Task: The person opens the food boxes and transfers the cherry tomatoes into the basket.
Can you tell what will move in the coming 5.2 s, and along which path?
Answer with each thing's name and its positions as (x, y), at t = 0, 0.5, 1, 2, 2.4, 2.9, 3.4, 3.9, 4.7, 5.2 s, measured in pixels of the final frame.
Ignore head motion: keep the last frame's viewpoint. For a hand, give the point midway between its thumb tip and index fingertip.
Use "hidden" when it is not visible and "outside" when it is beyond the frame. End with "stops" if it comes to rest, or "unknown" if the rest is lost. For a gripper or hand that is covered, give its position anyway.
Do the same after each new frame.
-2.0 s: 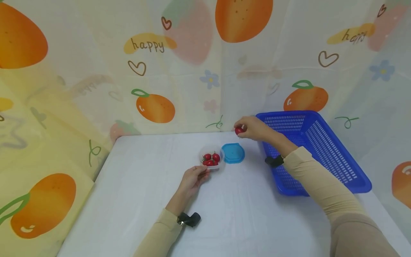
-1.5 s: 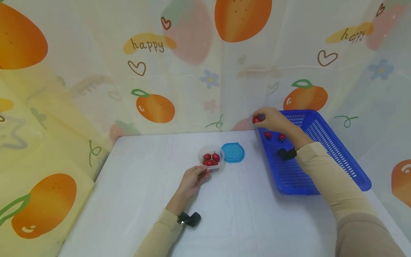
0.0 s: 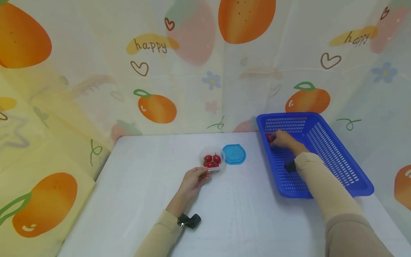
red cherry tomato: (211, 164) (211, 164) (211, 164) (211, 164) (211, 164) (211, 164) (211, 164) (211, 163) (211, 161) (216, 149)
right hand: (266, 143) (266, 142) (268, 132) (243, 125) (228, 132) (210, 149) (205, 162) (203, 166) (204, 163) (211, 149)

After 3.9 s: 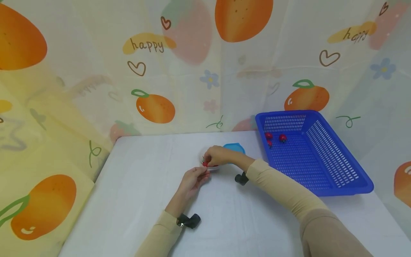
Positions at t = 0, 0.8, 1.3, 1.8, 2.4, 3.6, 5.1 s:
red cherry tomato: (210, 163) (209, 161) (215, 148) (225, 134) (249, 124) (274, 140) (276, 143)
right hand: (202, 166) (203, 162) (210, 148) (221, 133) (244, 124) (269, 140) (257, 123)

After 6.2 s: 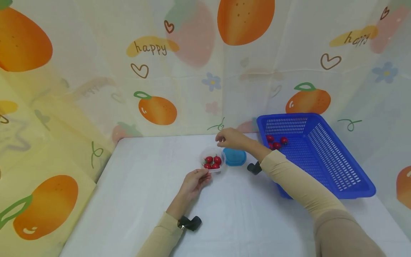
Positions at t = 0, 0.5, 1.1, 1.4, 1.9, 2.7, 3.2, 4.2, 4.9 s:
red cherry tomato: (209, 159) hidden hidden hidden hidden hidden hidden (209, 159) (214, 150)
right hand: (213, 144) (202, 157) (205, 163) (205, 164) (205, 163) (206, 160) (204, 160) (206, 164) (209, 154)

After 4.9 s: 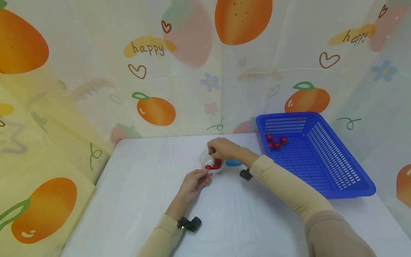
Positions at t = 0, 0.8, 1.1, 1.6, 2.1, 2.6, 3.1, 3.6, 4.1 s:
red cherry tomato: (213, 151) (240, 121) (255, 119) (278, 126) (289, 138) (290, 144) (288, 148) stops
right hand: (208, 155) (233, 122) (248, 121) (269, 128) (281, 141) (283, 146) (278, 132) (250, 125) (225, 137)

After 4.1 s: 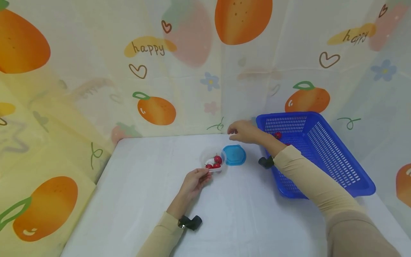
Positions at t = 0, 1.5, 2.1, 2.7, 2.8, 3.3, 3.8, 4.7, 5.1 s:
red cherry tomato: (209, 166) (209, 166) (207, 164) (210, 157) (212, 154) (221, 147) (231, 140) (256, 128) (270, 128)
right hand: (225, 137) (203, 166) (202, 166) (203, 158) (205, 156) (214, 149) (223, 141) (249, 129) (263, 128)

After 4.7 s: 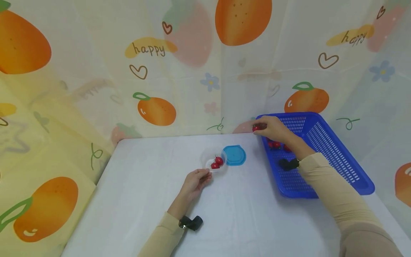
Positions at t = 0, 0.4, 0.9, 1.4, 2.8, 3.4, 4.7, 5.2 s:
red cherry tomato: (256, 128) (270, 128) (288, 133) (295, 142) hidden (294, 146) stops
right hand: (249, 129) (263, 129) (280, 134) (289, 143) (253, 130) (227, 138) (207, 163) (208, 165)

